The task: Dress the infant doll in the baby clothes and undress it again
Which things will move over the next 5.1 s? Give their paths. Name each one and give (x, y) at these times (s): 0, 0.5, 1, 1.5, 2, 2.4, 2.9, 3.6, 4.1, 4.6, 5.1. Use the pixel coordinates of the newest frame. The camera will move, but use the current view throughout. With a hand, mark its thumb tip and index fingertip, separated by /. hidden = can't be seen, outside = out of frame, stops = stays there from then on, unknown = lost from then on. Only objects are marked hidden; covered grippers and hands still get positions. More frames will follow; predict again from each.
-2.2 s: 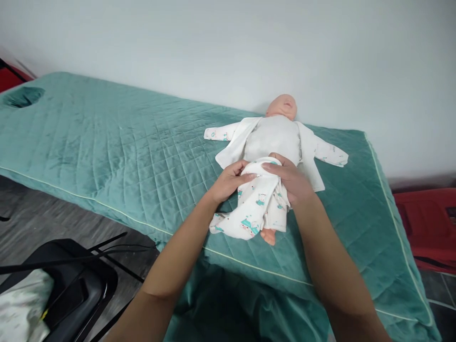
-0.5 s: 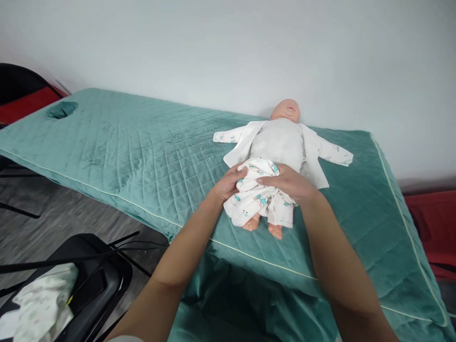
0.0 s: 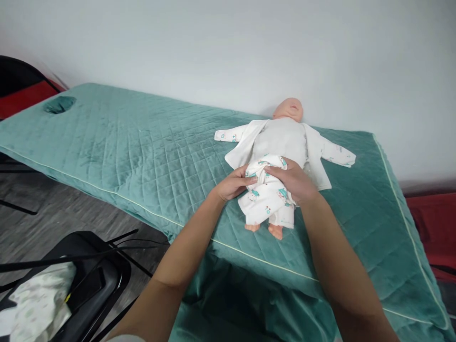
white printed baby pants: (266, 195) (259, 196) (268, 194) (263, 195) (265, 215) (264, 223) (259, 223) (264, 214) (260, 208) (263, 198) (262, 199)
left hand: (259, 180)/(265, 173) (251, 168)/(256, 169) (261, 188)/(266, 171) (256, 179)/(261, 172) (264, 209)/(264, 205) (259, 238)/(261, 228) (248, 235)/(248, 226) (249, 212)/(252, 211) (244, 190)/(242, 196) (247, 179)/(245, 185) (239, 190)/(238, 191)
right hand: (262, 168)/(262, 167) (255, 182)/(251, 179) (264, 174)/(261, 166) (257, 175)/(255, 171) (263, 192)/(266, 191) (268, 195)/(264, 195) (270, 198)/(266, 197) (271, 201)/(267, 198) (265, 203)/(261, 194) (267, 192)/(268, 187) (267, 189)/(269, 185)

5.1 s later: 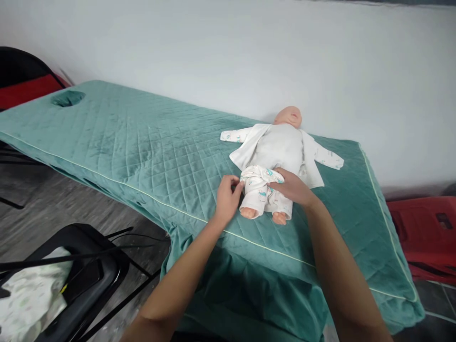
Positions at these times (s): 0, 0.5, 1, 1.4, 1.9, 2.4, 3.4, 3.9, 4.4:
white printed baby pants: (264, 191) (265, 192) (264, 193) (265, 191) (271, 188) (272, 181) stops
left hand: (243, 183)/(242, 184) (252, 196)/(249, 203) (251, 192)/(248, 191) (249, 183)/(245, 184) (260, 159)/(259, 160) (262, 156)/(257, 163) (257, 152)/(256, 151) (252, 170)/(259, 160) (255, 167)/(255, 163)
right hand: (268, 183)/(269, 180) (269, 184)/(268, 181) (269, 191)/(264, 183) (271, 184)/(271, 181) (277, 171)/(275, 168) (287, 159)/(283, 159) (298, 157)/(302, 154) (297, 162)/(301, 160) (292, 168)/(295, 166)

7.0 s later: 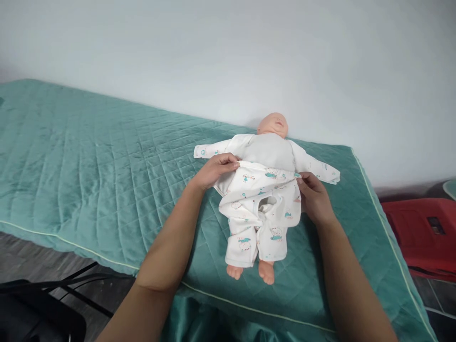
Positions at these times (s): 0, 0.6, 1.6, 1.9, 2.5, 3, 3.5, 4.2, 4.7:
white printed baby pants: (259, 211) (260, 209) (260, 209) (260, 210) (260, 210) (260, 210) (263, 209) (268, 212) (266, 212)
left hand: (241, 165)/(235, 168) (242, 162)/(236, 166) (240, 184)/(241, 175) (237, 182)/(240, 182) (235, 176)/(238, 173) (237, 179)/(243, 180) (244, 176)/(252, 172) (246, 176)/(249, 177) (245, 175)/(252, 175)
right hand: (296, 180)/(296, 181) (296, 174)/(297, 178) (282, 192)/(289, 186) (281, 192)/(286, 184) (288, 185)/(288, 180) (286, 184)/(282, 181) (284, 180)/(280, 170) (287, 175)/(287, 167) (287, 177)/(284, 165)

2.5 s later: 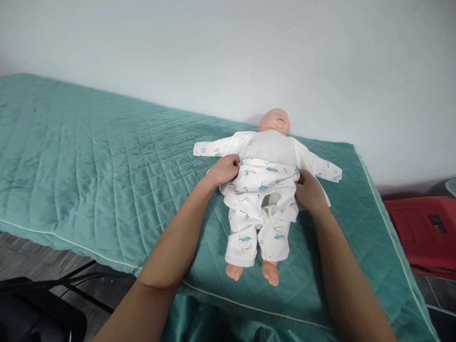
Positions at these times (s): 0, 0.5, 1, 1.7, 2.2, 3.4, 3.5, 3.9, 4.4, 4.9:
white printed baby pants: (261, 208) (261, 208) (264, 207) (270, 210) (267, 210) (263, 212) (264, 212) (263, 207) (263, 202) (264, 202)
left hand: (235, 173)/(238, 170) (237, 177)/(243, 177) (244, 173)/(253, 170) (247, 173)/(249, 175) (245, 173)/(253, 172) (261, 169)/(256, 165) (260, 169)/(254, 166) (259, 154)/(250, 156) (259, 144)/(251, 148) (248, 156)/(244, 156)
right hand: (289, 182)/(289, 178) (287, 181)/(283, 179) (286, 177)/(281, 167) (289, 172)/(289, 164) (289, 174)/(286, 162) (284, 173)/(292, 169) (282, 176)/(293, 171) (283, 166)/(290, 174) (288, 145)/(292, 155) (296, 158)/(299, 159)

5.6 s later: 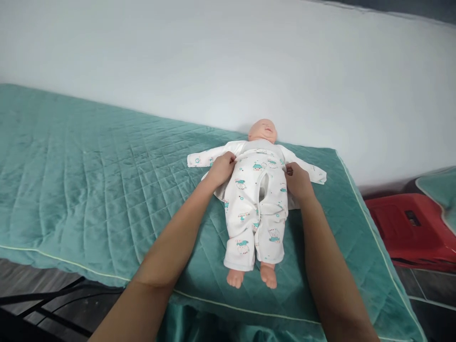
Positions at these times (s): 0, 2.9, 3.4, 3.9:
left hand: (235, 163)/(236, 164) (245, 166)/(245, 165) unknown
right hand: (283, 172)/(283, 171) (270, 172)/(268, 171) unknown

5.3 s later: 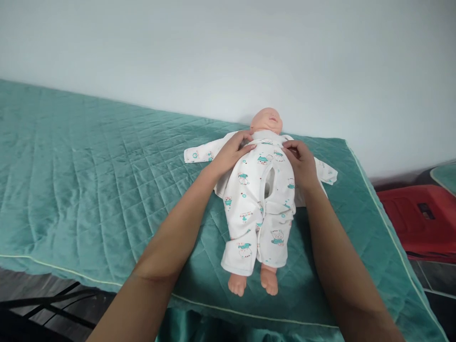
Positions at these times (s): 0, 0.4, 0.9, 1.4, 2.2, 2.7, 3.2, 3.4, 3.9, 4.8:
left hand: (255, 146)/(255, 144) (257, 145)/(250, 149) (256, 143)/(249, 149) (255, 144)/(250, 149) (255, 143)/(250, 148) (250, 136)/(246, 140) (248, 135)/(245, 138) (246, 132)/(244, 135) (249, 137)/(254, 137) (227, 259)/(236, 240)
right hand: (283, 150)/(283, 148) (279, 150)/(284, 157) (282, 150)/(283, 155) (283, 150)/(284, 158) (282, 152)/(281, 159) (277, 136)/(290, 150) (277, 136)/(281, 146) (277, 135)/(284, 145) (284, 142)/(275, 140) (251, 267)/(252, 255)

